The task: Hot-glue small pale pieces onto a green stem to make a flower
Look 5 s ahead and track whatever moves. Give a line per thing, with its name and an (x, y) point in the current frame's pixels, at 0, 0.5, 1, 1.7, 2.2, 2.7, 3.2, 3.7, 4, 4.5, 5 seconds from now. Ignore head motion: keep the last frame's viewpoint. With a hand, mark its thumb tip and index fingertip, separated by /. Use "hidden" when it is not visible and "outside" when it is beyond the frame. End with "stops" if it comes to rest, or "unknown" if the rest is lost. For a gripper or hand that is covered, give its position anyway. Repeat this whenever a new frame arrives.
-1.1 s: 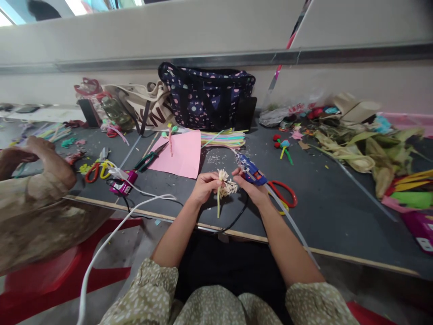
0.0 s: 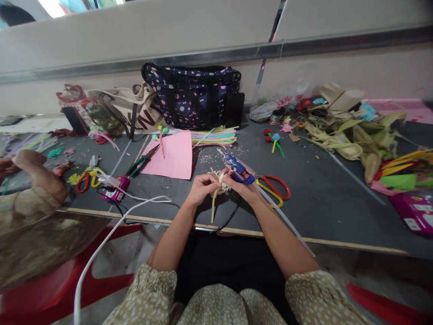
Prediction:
blue hot glue gun: (239, 170) (240, 167) (241, 165) (244, 166) (245, 168) (246, 165) (246, 166) (244, 163) (244, 164) (248, 165) (236, 174)
green stem with pale flower head: (215, 197) (215, 193) (209, 191) (214, 191) (211, 190) (213, 191) (214, 193) (214, 194) (214, 195) (212, 192) (210, 188)
left hand: (222, 185)/(218, 188) (216, 178)/(215, 182) (210, 174)/(209, 178) (221, 178)/(216, 178) (217, 178)/(214, 178) (223, 179)/(219, 181) (224, 180)/(220, 183) (225, 182)/(222, 184) (225, 182)/(223, 184) (215, 173)/(217, 176) (210, 170)/(212, 172)

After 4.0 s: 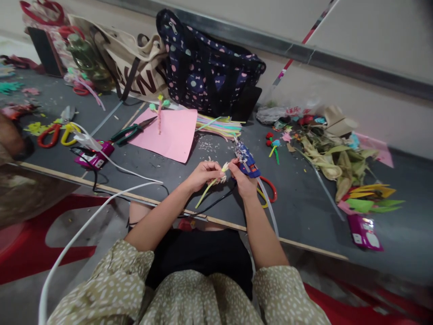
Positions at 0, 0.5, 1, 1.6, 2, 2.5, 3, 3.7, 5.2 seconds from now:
blue hot glue gun: (247, 161) (253, 162) (238, 168) (235, 168) (236, 168) (236, 169) (236, 169) (235, 169) (245, 163)
green stem with pale flower head: (210, 184) (208, 181) (206, 177) (208, 176) (209, 175) (210, 174) (209, 174) (210, 174) (201, 184)
left hand: (226, 174)/(220, 176) (217, 162)/(216, 166) (213, 158)/(212, 161) (213, 157)/(211, 161) (212, 157)/(211, 160) (212, 157)/(212, 160) (212, 158)/(211, 161) (213, 158)/(210, 161) (221, 172)/(216, 175)
right hand: (230, 163)/(233, 162) (238, 162)/(238, 163) (226, 171)/(225, 174) (222, 172)/(223, 175) (223, 171)/(223, 175) (222, 172)/(224, 177) (221, 174)/(227, 181) (220, 174)/(225, 180) (228, 167)/(233, 167)

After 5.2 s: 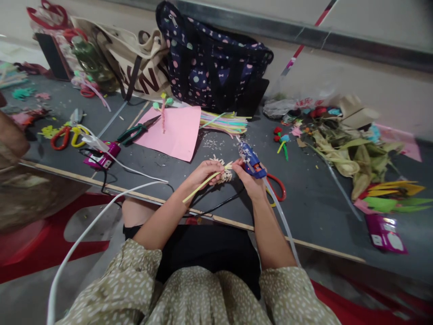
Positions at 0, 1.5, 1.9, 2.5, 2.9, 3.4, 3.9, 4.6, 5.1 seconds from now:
blue hot glue gun: (252, 161) (262, 158) (258, 159) (255, 160) (253, 160) (251, 161) (249, 165) (239, 168) (239, 169)
green stem with pale flower head: (206, 182) (211, 183) (217, 181) (216, 178) (213, 181) (212, 181) (209, 171) stops
left hand: (226, 170)/(222, 173) (227, 169)/(223, 173) (225, 166)/(223, 170) (228, 166)/(224, 169) (230, 168)/(224, 171) (231, 168)/(224, 172) (218, 156)/(214, 161) (214, 153)/(211, 158) (214, 154)/(211, 159)
right hand: (233, 165)/(238, 165) (243, 160)/(246, 161) (238, 162)/(242, 162) (238, 162)/(242, 162) (236, 163)/(240, 164) (236, 165)/(239, 165) (234, 168)/(236, 170) (226, 172)/(228, 174) (225, 173)/(228, 176)

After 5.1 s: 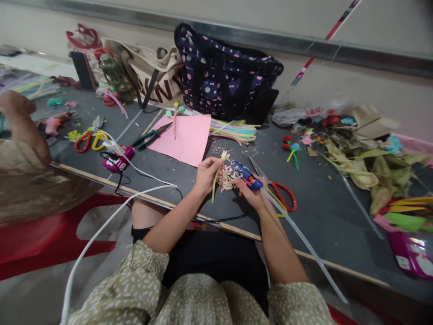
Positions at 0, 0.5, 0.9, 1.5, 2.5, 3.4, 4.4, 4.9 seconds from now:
blue hot glue gun: (248, 176) (247, 176) (246, 176) (246, 177) (262, 170) (261, 169) (277, 166) (265, 169)
green stem with pale flower head: (216, 177) (216, 177) (216, 176) (216, 177) (220, 184) (220, 186) (222, 181) (223, 181)
left hand: (224, 160)/(220, 165) (224, 160)/(220, 164) (223, 160)/(220, 164) (223, 160)/(220, 164) (236, 171)/(231, 175) (238, 177)/(233, 181) (229, 165)/(227, 172) (232, 168)/(227, 171)
right hand: (234, 180)/(237, 182) (233, 180)/(237, 184) (233, 182)/(236, 183) (232, 182)/(237, 184) (244, 171)/(248, 172) (246, 171)/(249, 171) (256, 166)/(260, 170) (246, 169)/(251, 169)

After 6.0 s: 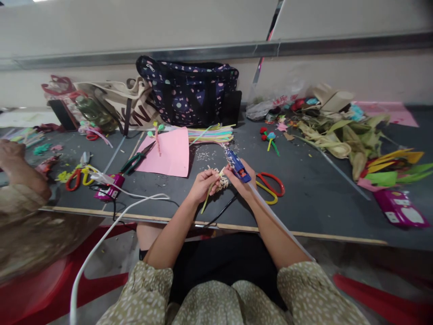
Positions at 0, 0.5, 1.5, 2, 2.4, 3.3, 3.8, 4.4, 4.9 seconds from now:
green stem with pale flower head: (210, 189) (209, 190) (209, 190) (209, 190) (208, 191) (210, 188) (210, 189) (209, 184) (202, 183)
left hand: (221, 175)/(217, 180) (222, 175)/(218, 180) (222, 174)/(217, 180) (220, 174)/(216, 180) (219, 174)/(216, 180) (213, 171)/(214, 177) (217, 174)/(216, 179) (211, 168)/(212, 172) (201, 166)/(202, 171)
right hand: (226, 171)/(229, 170) (226, 172)/(228, 170) (226, 171)/(229, 170) (226, 171)/(229, 171) (226, 173)/(228, 172) (221, 173)/(227, 171) (220, 176)/(226, 173) (224, 170)/(230, 170) (232, 163)/(230, 169)

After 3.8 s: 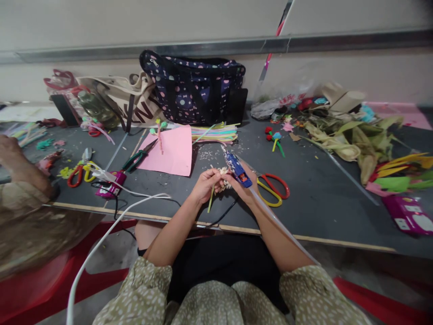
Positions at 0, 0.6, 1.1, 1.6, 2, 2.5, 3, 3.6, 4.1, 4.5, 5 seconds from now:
blue hot glue gun: (238, 170) (246, 166) (246, 163) (242, 167) (248, 162) (244, 167) (242, 166) (240, 166) (243, 165) (242, 166) (231, 175)
green stem with pale flower head: (213, 190) (212, 185) (205, 183) (197, 185) (197, 182) (199, 181) (201, 181) (204, 185) (210, 195) (208, 193) (207, 190)
left hand: (221, 174)/(219, 179) (214, 168)/(215, 172) (204, 166)/(205, 170) (193, 161)/(194, 170) (193, 161)/(195, 168) (196, 163)/(198, 168) (201, 165)/(202, 169) (207, 169)/(206, 174) (217, 180)/(214, 178) (211, 174)/(209, 177) (206, 172)/(206, 176)
right hand: (224, 177)/(230, 174) (228, 170)/(234, 170) (236, 163)/(234, 169) (233, 166)/(233, 169) (237, 165)/(237, 166) (229, 174)/(234, 171) (231, 170)/(232, 174) (227, 173)/(229, 174) (229, 171)/(230, 173) (234, 168)/(228, 178) (224, 182)/(224, 184)

